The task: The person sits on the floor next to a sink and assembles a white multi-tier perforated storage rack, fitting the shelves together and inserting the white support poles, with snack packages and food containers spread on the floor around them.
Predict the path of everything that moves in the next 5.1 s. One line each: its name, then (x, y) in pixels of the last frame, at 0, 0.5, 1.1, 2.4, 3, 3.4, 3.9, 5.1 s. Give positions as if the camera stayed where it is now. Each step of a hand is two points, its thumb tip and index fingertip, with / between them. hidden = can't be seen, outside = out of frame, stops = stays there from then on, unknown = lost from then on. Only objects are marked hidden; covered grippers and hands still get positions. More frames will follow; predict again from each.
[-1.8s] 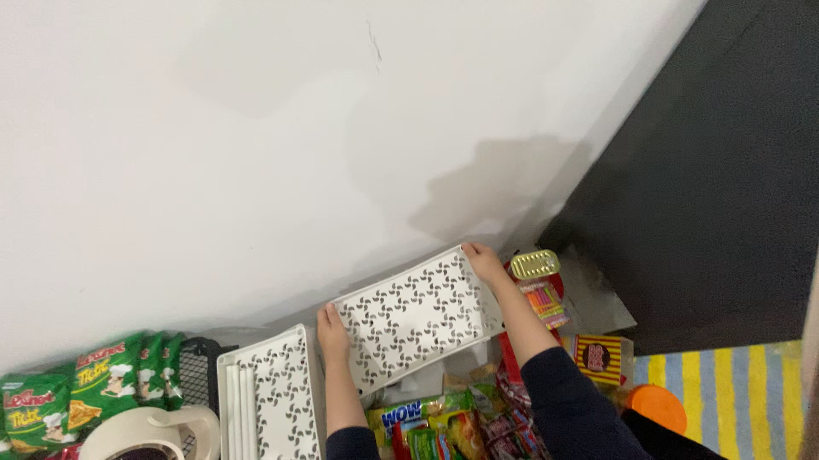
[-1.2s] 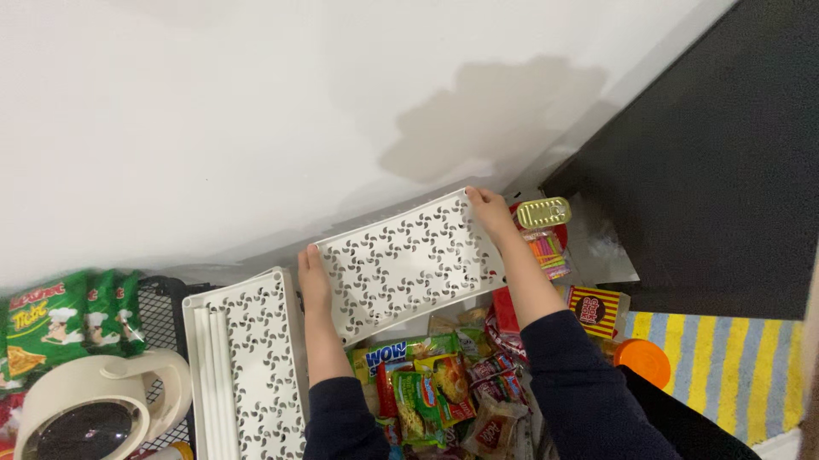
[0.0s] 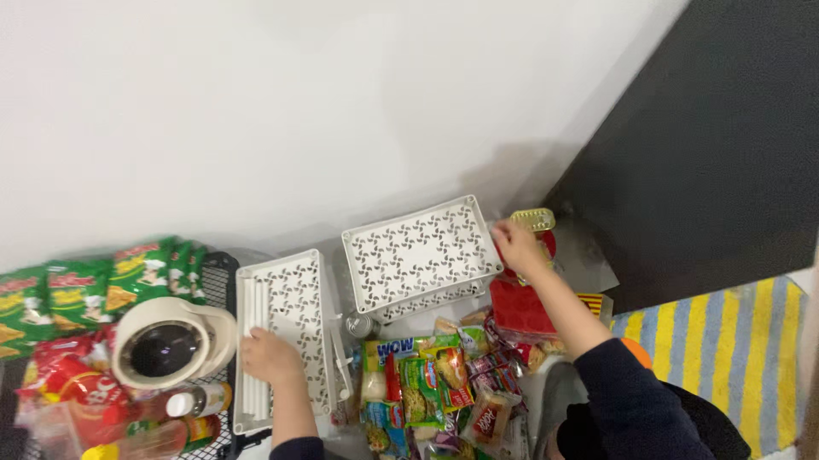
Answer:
white support pole: (261, 319) (293, 322) (451, 284) (481, 162) (479, 167) stops
left hand: (261, 332)/(259, 335) (282, 350)/(272, 342) (434, 306)/(432, 289) (424, 331)/(425, 280) (425, 333)/(426, 280) (408, 335)/(425, 284) stops
right hand: (493, 230)/(496, 224) (448, 282)/(447, 275) (461, 274)/(461, 264) (481, 149)/(489, 145) (471, 160)/(485, 153) (478, 178)/(481, 159) (474, 178)/(477, 171) (467, 181)/(483, 179)

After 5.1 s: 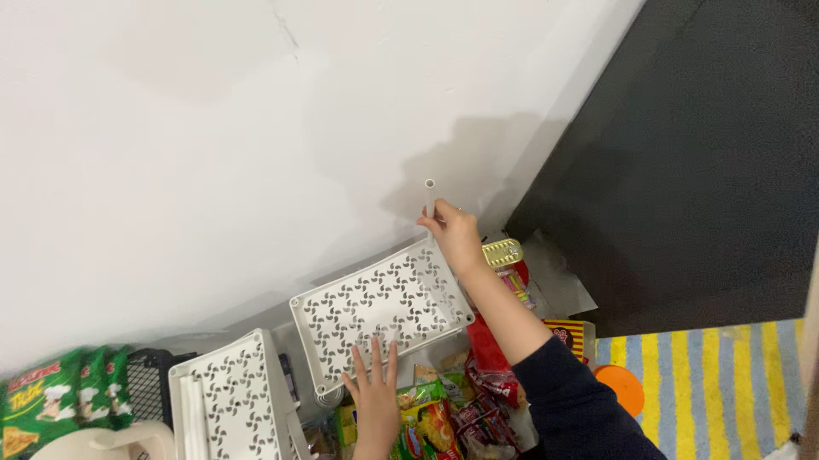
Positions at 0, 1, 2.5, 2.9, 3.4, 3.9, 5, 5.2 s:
white support pole: hidden (189, 446) (259, 292) (257, 266) (255, 274) stops
white support pole: hidden hidden hidden hidden hidden (186, 433) (303, 376) (303, 364)
left hand: (374, 395)/(394, 340) outside (360, 392)/(333, 350) (359, 393)/(334, 351) (352, 393)/(330, 356) outside (308, 387)/(304, 375) (311, 384)/(304, 359)
right hand: (419, 220)/(437, 216) (435, 353)/(431, 324) (262, 283)/(272, 275) (260, 266)/(274, 255) (255, 275)/(272, 255) (353, 358)/(355, 340) (295, 384)/(300, 374) (292, 368)/(298, 356)

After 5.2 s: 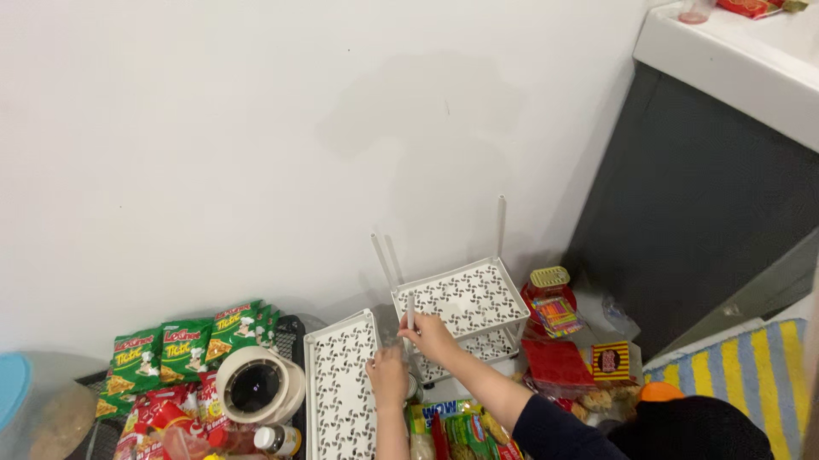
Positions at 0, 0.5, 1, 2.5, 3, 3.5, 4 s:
white support pole: (312, 394) (312, 394) (312, 394) (380, 332) (534, 285) (539, 288) (523, 282)
left hand: (403, 363)/(399, 342) (406, 350)/(401, 346) (405, 352)/(401, 351) (398, 387)/(389, 382) (471, 361)/(483, 323) (465, 368)/(484, 324) (428, 385)/(416, 372)
right hand: (399, 332)/(403, 326) (393, 338)/(397, 335) (398, 342)/(399, 334) (431, 359)/(427, 350) (527, 298)/(528, 291) (530, 297)/(535, 294) (516, 288)/(526, 286)

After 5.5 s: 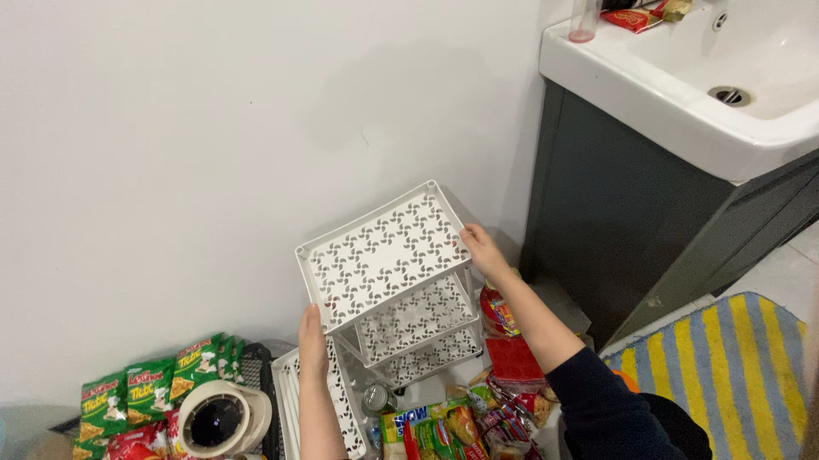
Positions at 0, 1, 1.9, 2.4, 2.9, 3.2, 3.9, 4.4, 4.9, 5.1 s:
white perforated shelf tray: (384, 256) (391, 267) (392, 270) (394, 272) (400, 275) (399, 279) (396, 263) (387, 258) stops
white support pole: hidden hidden hidden hidden hidden hidden hidden hidden (299, 406) (275, 383)
left hand: (311, 305)/(321, 298) (312, 308)/(331, 306) (317, 326)/(335, 319) (289, 295)/(301, 289) (312, 267)/(319, 269) (311, 269)/(319, 267) (313, 352)/(322, 348) (323, 313)/(337, 309) (322, 439)/(313, 440) (326, 408)/(320, 413)
right hand: (461, 228)/(456, 225) (467, 245)/(464, 268) (470, 254)/(462, 260) (465, 220)/(456, 221) (437, 208)/(432, 217) (439, 212)/(435, 218) (478, 228)/(474, 224) (457, 242)/(457, 224) (489, 272)/(492, 257) (453, 294)/(452, 282)

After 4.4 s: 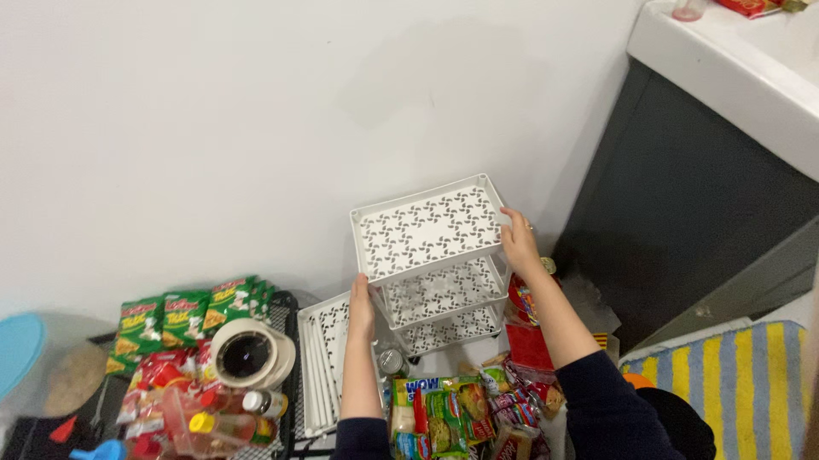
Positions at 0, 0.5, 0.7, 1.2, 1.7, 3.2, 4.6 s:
white support pole: hidden (321, 358) (302, 332) (355, 230) (336, 235) (331, 241) (331, 241)
white support pole: hidden hidden hidden hidden hidden (350, 175) (332, 166)
left hand: (358, 273)/(369, 272) (338, 392)/(329, 391) (346, 364)/(339, 367) (374, 292)/(354, 271) (371, 299)/(356, 285) (372, 283)/(372, 282) (374, 343)/(367, 330)
right hand: (502, 224)/(504, 206) (532, 258)/(537, 244) (493, 274)/(494, 263) (358, 260)/(362, 255) (352, 270)/(362, 262) (348, 193)/(352, 192) (419, 318)/(412, 285)

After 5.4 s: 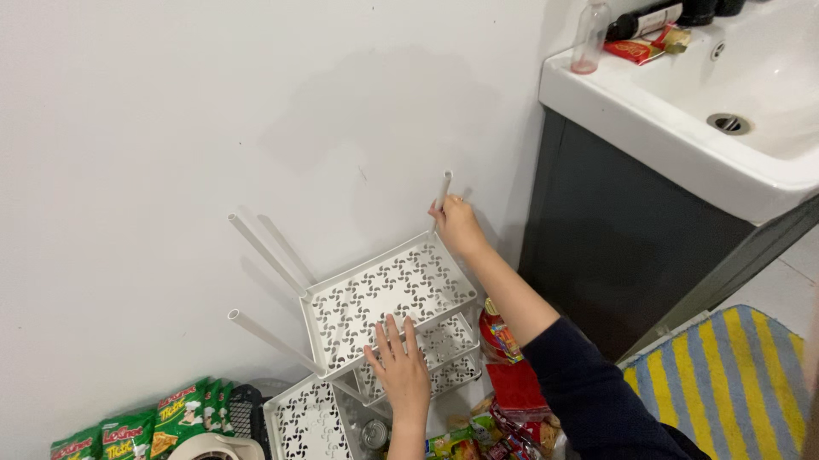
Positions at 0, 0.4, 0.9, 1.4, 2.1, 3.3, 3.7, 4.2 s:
white support pole: (440, 204) (418, 184) stops
white support pole: hidden hidden outside outside (280, 455) (471, 237) (464, 235) (460, 236)
left hand: (414, 353)/(406, 320) (406, 356)/(406, 316) (320, 449)/(311, 436) outside outside (393, 382)/(383, 338) (393, 379)/(383, 339) (370, 391)/(326, 380)
right hand: (433, 210)/(439, 209) (412, 198)/(429, 195) (451, 238)/(460, 221) (506, 311)/(510, 297) (489, 356)/(485, 342) (461, 261)/(471, 252) (458, 264)/(467, 255) (466, 303)/(483, 273)

